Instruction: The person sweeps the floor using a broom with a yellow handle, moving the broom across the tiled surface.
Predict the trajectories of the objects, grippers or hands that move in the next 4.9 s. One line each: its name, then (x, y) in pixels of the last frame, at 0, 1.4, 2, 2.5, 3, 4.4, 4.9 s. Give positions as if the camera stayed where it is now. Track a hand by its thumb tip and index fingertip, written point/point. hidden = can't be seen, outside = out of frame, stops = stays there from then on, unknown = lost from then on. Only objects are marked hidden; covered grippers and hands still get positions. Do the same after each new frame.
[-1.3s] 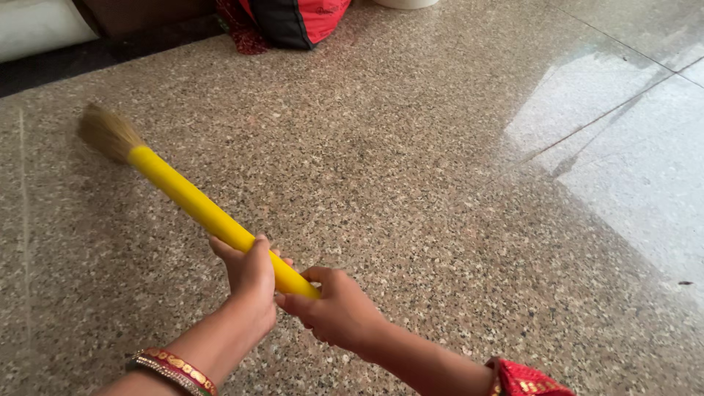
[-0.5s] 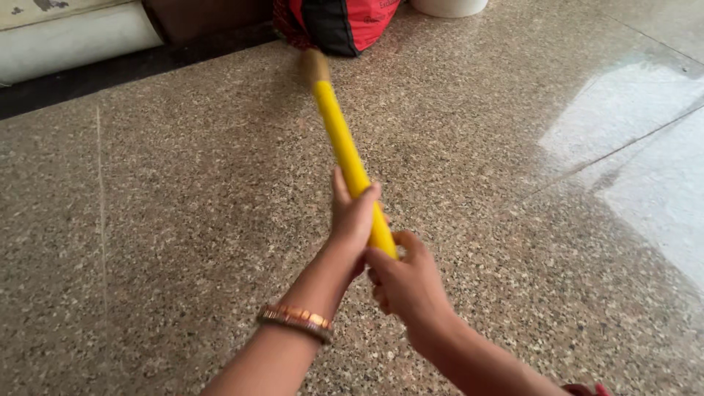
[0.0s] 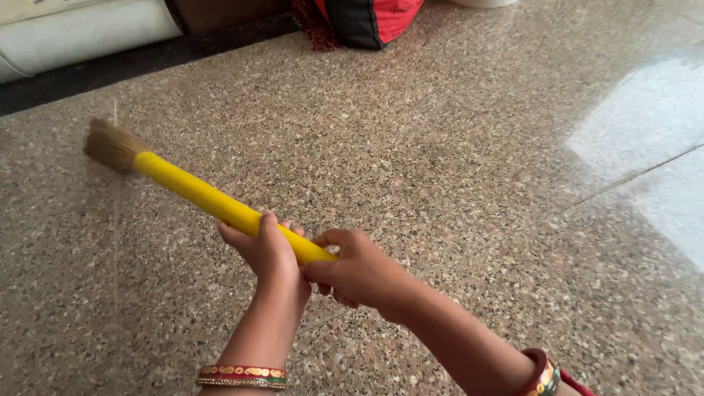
grass broom with yellow handle: (198, 192) (367, 115) (377, 142) (393, 161) (469, 163) (563, 208) (663, 251)
left hand: (268, 215)/(222, 217) (392, 150)/(352, 121) (408, 216)/(369, 172) (417, 251)/(385, 197) (460, 254)/(437, 197) (527, 280)/(518, 206) (633, 319)/(606, 237)
right hand: (305, 269)/(306, 261) (386, 191)/(386, 202) (397, 264)/(394, 269) (392, 290)/(401, 292) unknown

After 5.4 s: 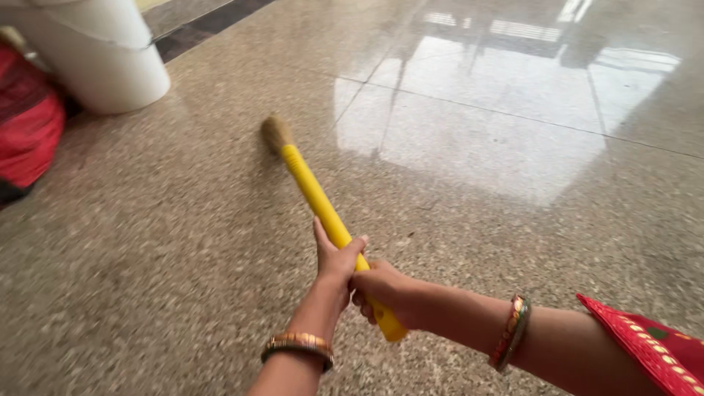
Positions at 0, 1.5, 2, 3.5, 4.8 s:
grass broom with yellow handle: (317, 200) (293, 194) (224, 232) (269, 223) (263, 221)
left hand: (363, 241)/(313, 220) (335, 263)/(290, 228) (291, 278)/(234, 260) (339, 273)/(281, 250) (309, 258)/(262, 231)
right hand: (349, 286)/(353, 288) (324, 309)/(329, 309) (287, 325)/(294, 326) (341, 322)/(345, 320) (303, 298)/(308, 304)

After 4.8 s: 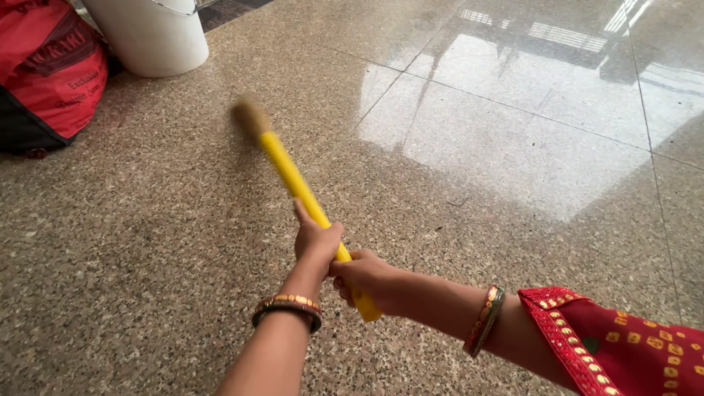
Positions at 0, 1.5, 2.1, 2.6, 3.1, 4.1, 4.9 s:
grass broom with yellow handle: (298, 190) (306, 208) (449, 225) (368, 232) (446, 261) (451, 304) (560, 247)
left hand: (339, 233)/(294, 201) (365, 250)/(327, 244) (494, 290)/(448, 265) (433, 283)/(390, 267) (520, 325)/(464, 301) (558, 362)/(519, 368) (614, 322)/(572, 308)
right hand: (330, 270)/(334, 278) (359, 285)/(368, 300) (479, 322)/(480, 339) unknown

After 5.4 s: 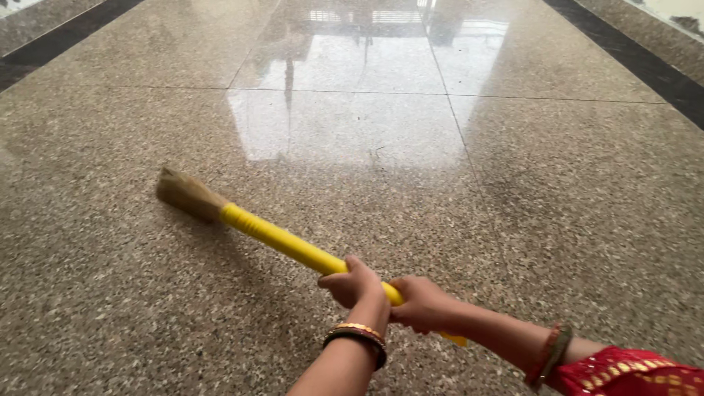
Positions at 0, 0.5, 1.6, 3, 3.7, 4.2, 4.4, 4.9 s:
grass broom with yellow handle: (288, 244) (364, 227) (128, 243) (391, 196) (430, 236) (396, 231) (364, 255) (449, 251)
left hand: (352, 257)/(330, 272) (388, 272)/(361, 260) (189, 258)/(160, 267) (424, 234)/(398, 229) (457, 287)/(424, 269) (443, 288)/(421, 281) (425, 304)/(400, 301) (472, 312)/(438, 289)
right hand: (378, 316)/(386, 312) (376, 329)/(377, 333) (192, 313)/(203, 317) (427, 307)/(432, 310) (447, 330)/(450, 350) (440, 343)/(443, 346) (438, 367)/(439, 359) (459, 361)/(454, 370)

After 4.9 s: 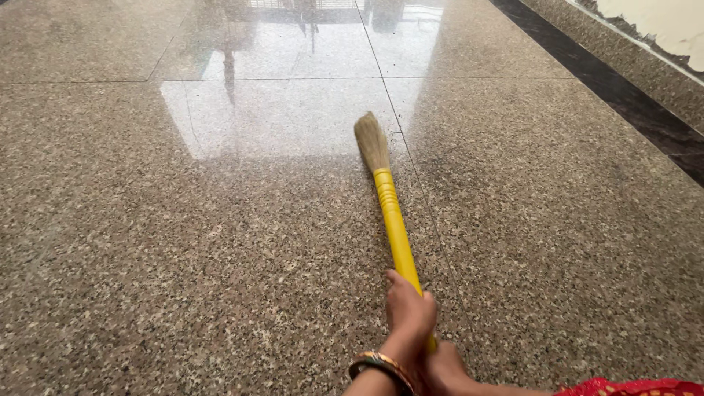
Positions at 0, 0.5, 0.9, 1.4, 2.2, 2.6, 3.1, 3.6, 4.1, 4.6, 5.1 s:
grass broom with yellow handle: (396, 233) (298, 199) (242, 242) (336, 206) (223, 195) (190, 256) (204, 236) (256, 164) (201, 174) (124, 215) (279, 166)
left hand: (423, 293)/(388, 274) (343, 244)/(317, 241) (303, 265)/(271, 273) (368, 243)/(347, 237) (288, 208)/(264, 217) (269, 212)/(250, 224) (269, 241)/(248, 258) (306, 190)/(286, 190) (252, 198)/(237, 196) (201, 230)/(175, 239) (301, 206)/(289, 197)
right hand: (415, 342)/(411, 352) (347, 304)/(352, 310) (316, 329)/(330, 327) (350, 308)/(358, 312) (331, 291)/(334, 288) (322, 308)/(332, 303) (325, 289)/(327, 286) (313, 249)/(320, 258) (262, 249)/(273, 256) (236, 284)/(249, 275) (280, 263)/(285, 275)

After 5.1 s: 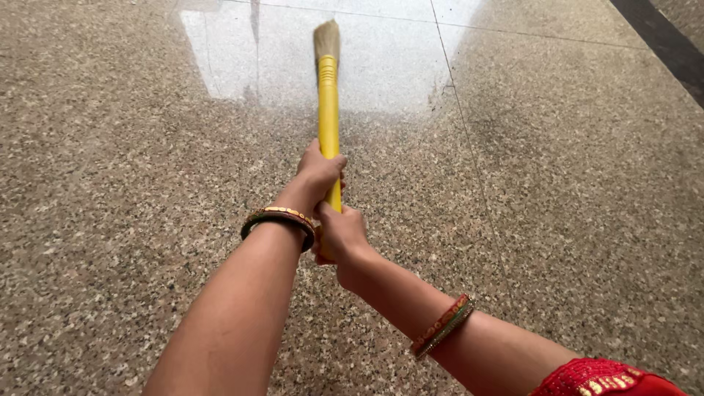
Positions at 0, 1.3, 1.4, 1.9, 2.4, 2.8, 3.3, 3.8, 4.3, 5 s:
grass broom with yellow handle: (329, 114) (266, 145) (297, 141) (404, 168) (341, 156) (327, 202) (446, 194) (376, 182) (456, 222) (373, 179)
left hand: (342, 159)/(332, 149) (301, 194)/(262, 173) (325, 192)/(290, 166) (421, 219)/(390, 186) (384, 216)/(343, 200) (375, 260)/(336, 246) (455, 254)/(427, 219) (415, 248)/(382, 231) (484, 304)/(447, 273) (428, 229)/(406, 225)
right hand: (318, 206)/(321, 219) (302, 243)/(305, 244) (316, 239)/(316, 255) (404, 260)/(401, 277) (386, 293)/(383, 271) (392, 313)/(389, 308) (430, 287)/(426, 295) (423, 309)/(423, 311) (474, 331)/(472, 322) (438, 302)/(447, 299)

